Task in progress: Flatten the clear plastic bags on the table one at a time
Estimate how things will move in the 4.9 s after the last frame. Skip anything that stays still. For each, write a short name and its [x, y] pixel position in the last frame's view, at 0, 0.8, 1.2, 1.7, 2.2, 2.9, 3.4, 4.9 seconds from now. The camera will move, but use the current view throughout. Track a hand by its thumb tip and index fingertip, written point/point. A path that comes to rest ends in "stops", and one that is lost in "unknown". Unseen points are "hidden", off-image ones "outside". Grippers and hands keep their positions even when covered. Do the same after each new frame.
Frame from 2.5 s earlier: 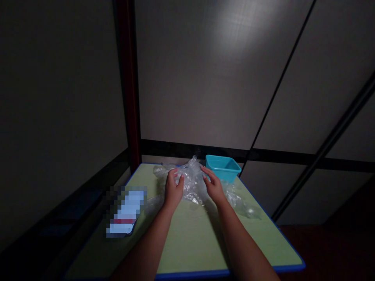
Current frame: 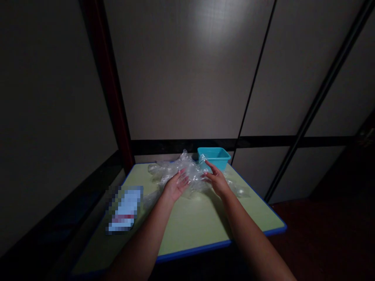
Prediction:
clear plastic bag: [195, 176] [194, 177] [196, 177] [195, 178] [194, 185] [195, 179] [192, 179] [195, 173]
right hand: [204, 173]/[205, 161] [207, 169]/[208, 164] [209, 168]/[210, 164] [213, 167]/[214, 162] [209, 170]/[210, 165] [214, 164]/[211, 163] [211, 166]/[213, 157] [228, 162]/[208, 161]

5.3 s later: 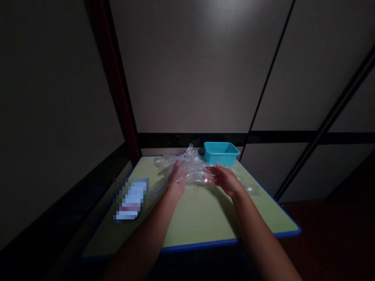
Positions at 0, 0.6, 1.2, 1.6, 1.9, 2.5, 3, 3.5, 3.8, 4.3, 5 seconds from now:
clear plastic bag: [193, 173] [190, 174] [201, 203] [196, 209] [184, 214] [188, 214] [189, 215] [190, 214] [191, 212] [190, 216] [189, 215]
left hand: [186, 161]/[188, 160] [165, 159]/[186, 160] [193, 180]/[193, 182] [190, 182]/[180, 173] [225, 227]/[221, 202] [220, 229]/[208, 195] [192, 222]/[195, 201] [192, 219]/[193, 201] [192, 219]/[190, 201] [220, 231]/[209, 204] [207, 225]/[198, 204]
right hand: [214, 164]/[208, 168] [215, 175]/[213, 168] [227, 211]/[223, 190] [218, 221]/[217, 197] [216, 228]/[210, 201] [228, 210]/[228, 193] [184, 219]/[188, 197] [200, 213]/[203, 196] [207, 211]/[213, 194] stops

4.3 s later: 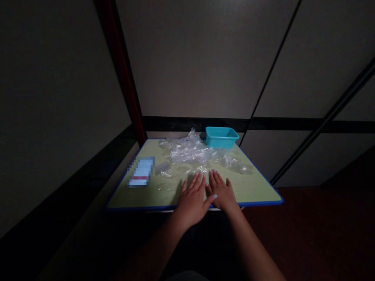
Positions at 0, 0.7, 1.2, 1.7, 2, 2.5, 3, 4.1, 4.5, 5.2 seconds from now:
left hand: [213, 196]/[206, 178] [203, 193]/[197, 179] [180, 192]/[178, 178] [179, 192]/[177, 178] [179, 192]/[177, 178] [176, 193]/[177, 179] [179, 192]/[177, 178] [179, 192]/[177, 178] [181, 194]/[177, 179] [223, 202]/[218, 183]
right hand: [208, 185]/[210, 173] [206, 185]/[210, 172] [206, 184]/[210, 172] [205, 183]/[210, 172] [193, 187]/[200, 172] [178, 192]/[182, 177] [185, 194]/[190, 178] [207, 192]/[210, 178] [207, 194]/[210, 178] [218, 201]/[214, 181]

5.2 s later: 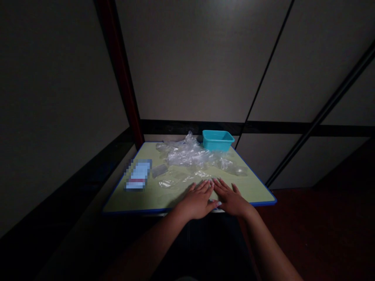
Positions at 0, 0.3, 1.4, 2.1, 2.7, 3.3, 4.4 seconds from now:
left hand: [219, 203]/[215, 185] [217, 197]/[212, 181] [191, 188]/[188, 175] [184, 188]/[182, 176] unknown
right hand: [215, 202]/[211, 183] [218, 202]/[214, 182] [206, 197]/[208, 181] unknown

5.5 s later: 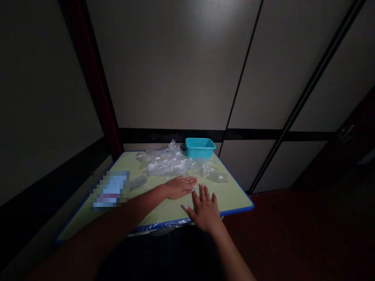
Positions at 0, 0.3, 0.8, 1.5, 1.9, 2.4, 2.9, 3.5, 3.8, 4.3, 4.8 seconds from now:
clear plastic bag: [173, 205] [173, 206] [173, 205] [168, 204] [164, 205] [164, 205] [168, 205] [169, 206] [170, 203] [171, 201] [173, 196]
left hand: [193, 191]/[199, 182] [189, 189]/[193, 180] [164, 208]/[164, 190] [162, 201]/[164, 185] [150, 216]/[152, 193] [142, 239]/[144, 199] [144, 232]/[154, 214] [144, 235]/[156, 217] [147, 233]/[160, 219] [151, 218]/[162, 212] [157, 205]/[160, 194]
right hand: [184, 205]/[193, 189] [185, 205]/[193, 188] [187, 203]/[194, 185] [179, 203]/[178, 187] [180, 211]/[180, 189] [187, 233]/[186, 195] [199, 218]/[189, 203] [200, 222]/[189, 213] [199, 222]/[188, 214] [198, 215]/[190, 210] [196, 200]/[194, 204]

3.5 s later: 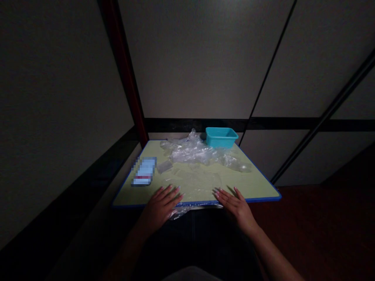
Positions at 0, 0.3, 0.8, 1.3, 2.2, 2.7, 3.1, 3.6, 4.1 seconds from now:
clear plastic bag: [195, 188] [196, 186] [197, 184] [198, 180] [200, 181] stops
left hand: [175, 209]/[184, 197] [177, 208]/[187, 198] [181, 196]/[190, 193] [185, 186]/[187, 178] [177, 186]/[181, 187] [205, 183]/[207, 171] [205, 185]/[203, 184] [198, 175]/[196, 176] [192, 173]/[189, 174]
right hand: [224, 205]/[214, 196] [223, 205]/[213, 196] [222, 199]/[214, 194] [221, 185]/[217, 189] [224, 178]/[223, 183] [225, 180]/[222, 183] [230, 180]/[229, 184] [227, 178]/[228, 183] [227, 178]/[228, 182]

